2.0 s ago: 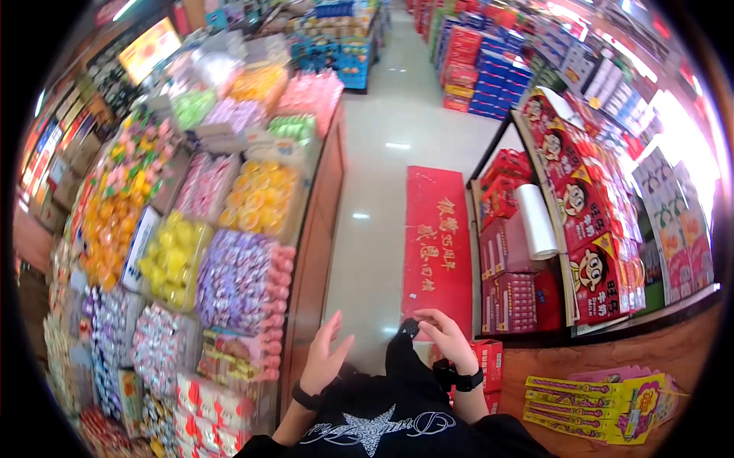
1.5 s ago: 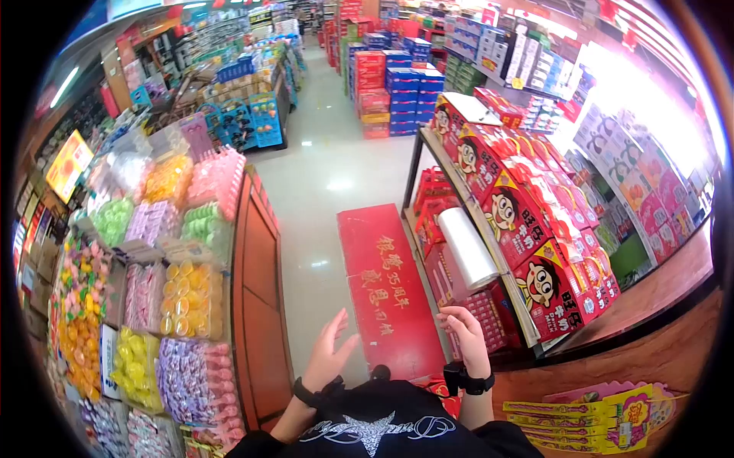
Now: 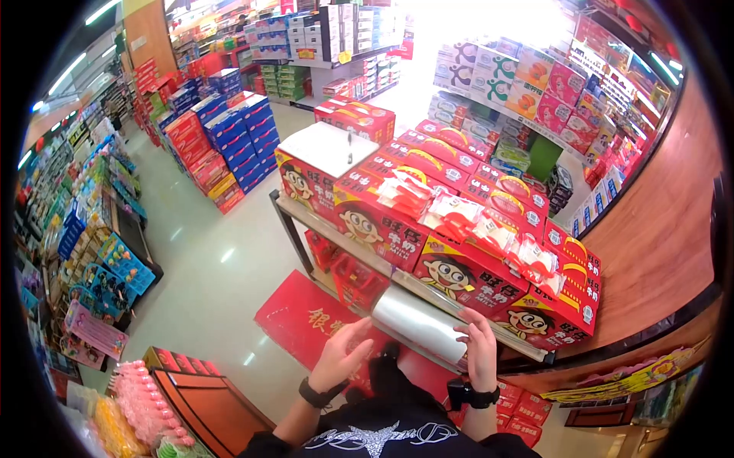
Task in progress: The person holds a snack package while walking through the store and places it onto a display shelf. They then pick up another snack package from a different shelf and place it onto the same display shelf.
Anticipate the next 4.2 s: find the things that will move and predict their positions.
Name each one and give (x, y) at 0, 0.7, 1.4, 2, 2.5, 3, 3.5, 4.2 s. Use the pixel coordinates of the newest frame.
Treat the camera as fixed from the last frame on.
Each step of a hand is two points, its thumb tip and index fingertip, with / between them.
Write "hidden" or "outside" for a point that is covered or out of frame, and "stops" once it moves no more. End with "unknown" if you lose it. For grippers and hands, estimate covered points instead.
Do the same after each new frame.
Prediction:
red and white snack packet: (451, 214) (451, 214) (444, 245) (409, 295) (435, 395) outside outside outside
left hand: (369, 340)/(367, 316) (440, 241)/(440, 211) (411, 233)/(421, 221) (393, 276)/(401, 279) (420, 383)/(416, 381) outside outside unknown
right hand: (471, 324)/(466, 308) (479, 250)/(483, 230) (456, 264)/(469, 253) (431, 310)/(438, 304) (452, 421)/(452, 419) outside outside unknown

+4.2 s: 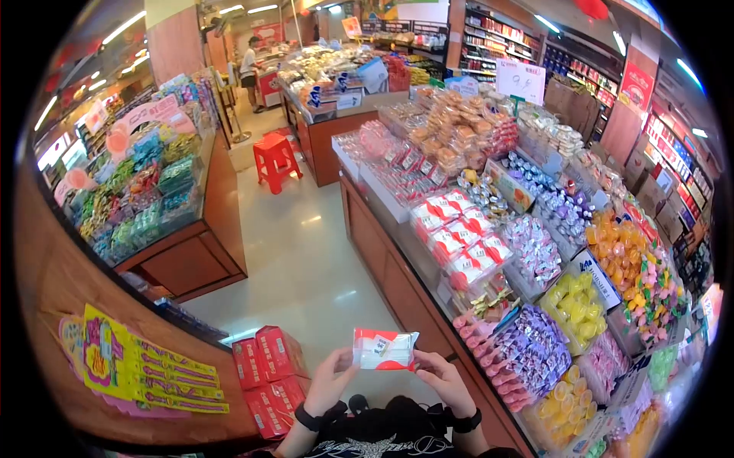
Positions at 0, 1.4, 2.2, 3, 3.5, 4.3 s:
red and white snack packet: (384, 350) (452, 233) (446, 240) (446, 240) hidden hidden
left hand: (358, 364)/(355, 348) (431, 223)/(439, 220) (428, 223)/(439, 224) (450, 351)/(463, 361) outside outside
right hand: (418, 371)/(413, 350) (461, 240)/(465, 234) (443, 251)/(451, 252) (426, 405)/(438, 409) outside outside

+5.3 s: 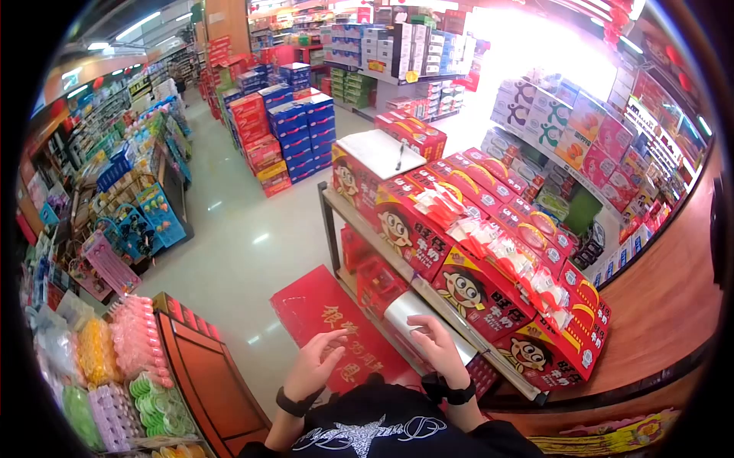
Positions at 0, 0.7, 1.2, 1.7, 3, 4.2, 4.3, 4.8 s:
red and white snack packet: (436, 207) (436, 207) (436, 207) (441, 203) (343, 302) hidden hidden hidden
left hand: (342, 347)/(344, 329) (415, 287)/(417, 272) (420, 203)/(423, 188) (423, 199)/(432, 184) (322, 329)/(302, 308) unknown
right hand: (411, 332)/(409, 319) (469, 309)/(469, 297) (456, 234)/(462, 223) (446, 220)/(456, 213) (392, 313)/(375, 303) unknown

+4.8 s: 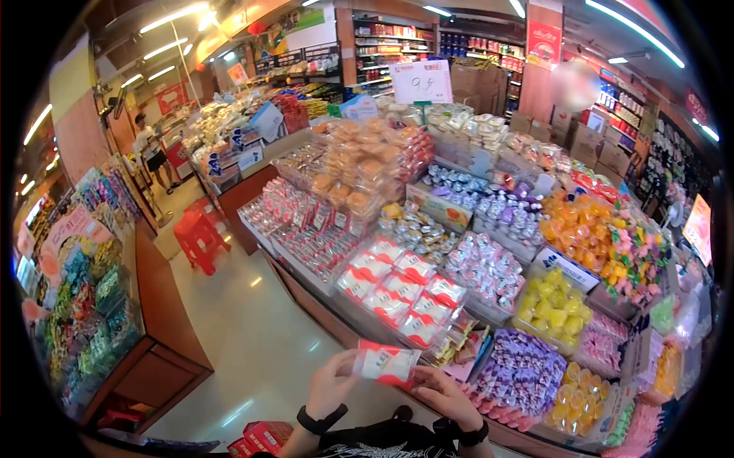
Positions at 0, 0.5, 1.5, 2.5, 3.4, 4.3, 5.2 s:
red and white snack packet: (385, 364) (414, 316) (382, 289) (395, 312) stops
left hand: (358, 371)/(356, 349) (387, 326)/(386, 308) (381, 288)/(389, 275) (441, 425)/(457, 424) outside unknown
right hand: (417, 389)/(413, 366) (434, 348)/(433, 329) (399, 301)/(407, 299) outside unknown

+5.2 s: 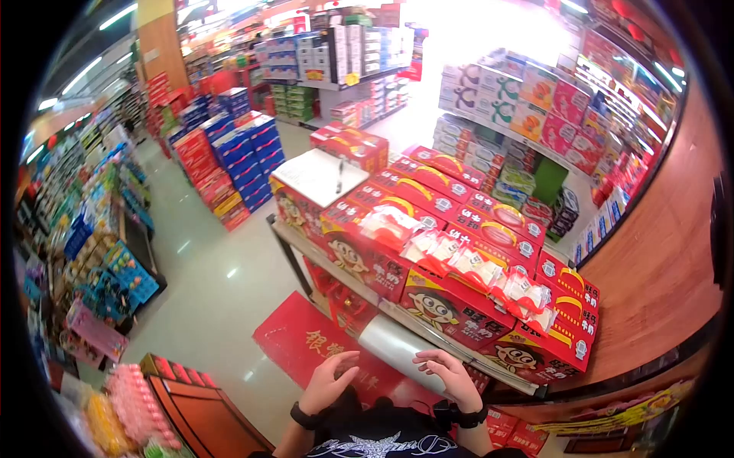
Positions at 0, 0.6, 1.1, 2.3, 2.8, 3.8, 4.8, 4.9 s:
red and white snack packet: (385, 230) (385, 230) (386, 230) (368, 342) outside hidden hidden hidden
left hand: (356, 368)/(356, 351) (359, 258)/(360, 231) (365, 239)/(369, 225) (350, 370)/(347, 355) outside unknown
right hand: (428, 361)/(419, 352) (402, 267)/(411, 248) (398, 252)/(404, 241) (420, 375)/(405, 350) outside/(311, 447) unknown

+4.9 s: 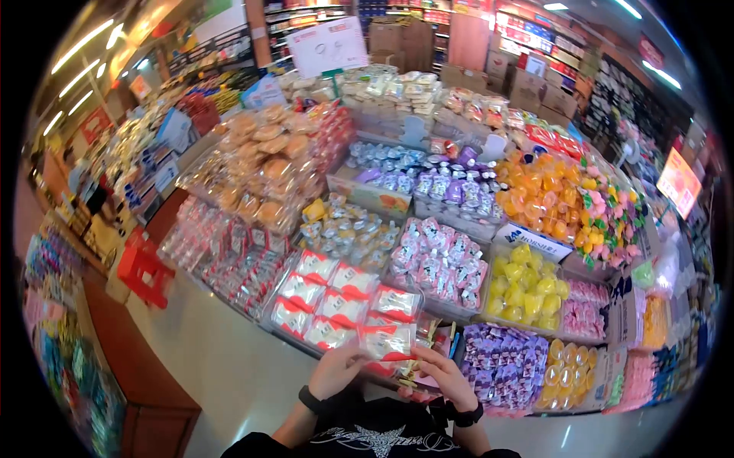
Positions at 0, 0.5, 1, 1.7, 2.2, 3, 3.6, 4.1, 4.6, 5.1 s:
red and white snack packet: (387, 342) (377, 354) (378, 357) (378, 357) hidden hidden hidden hidden hidden hidden
left hand: (366, 358)/(369, 354) (366, 341)/(370, 329) (372, 363)/(382, 342) outside outside unknown
right hand: (419, 363)/(412, 347) (391, 351)/(401, 339) (399, 371)/(412, 357) outside outside unknown

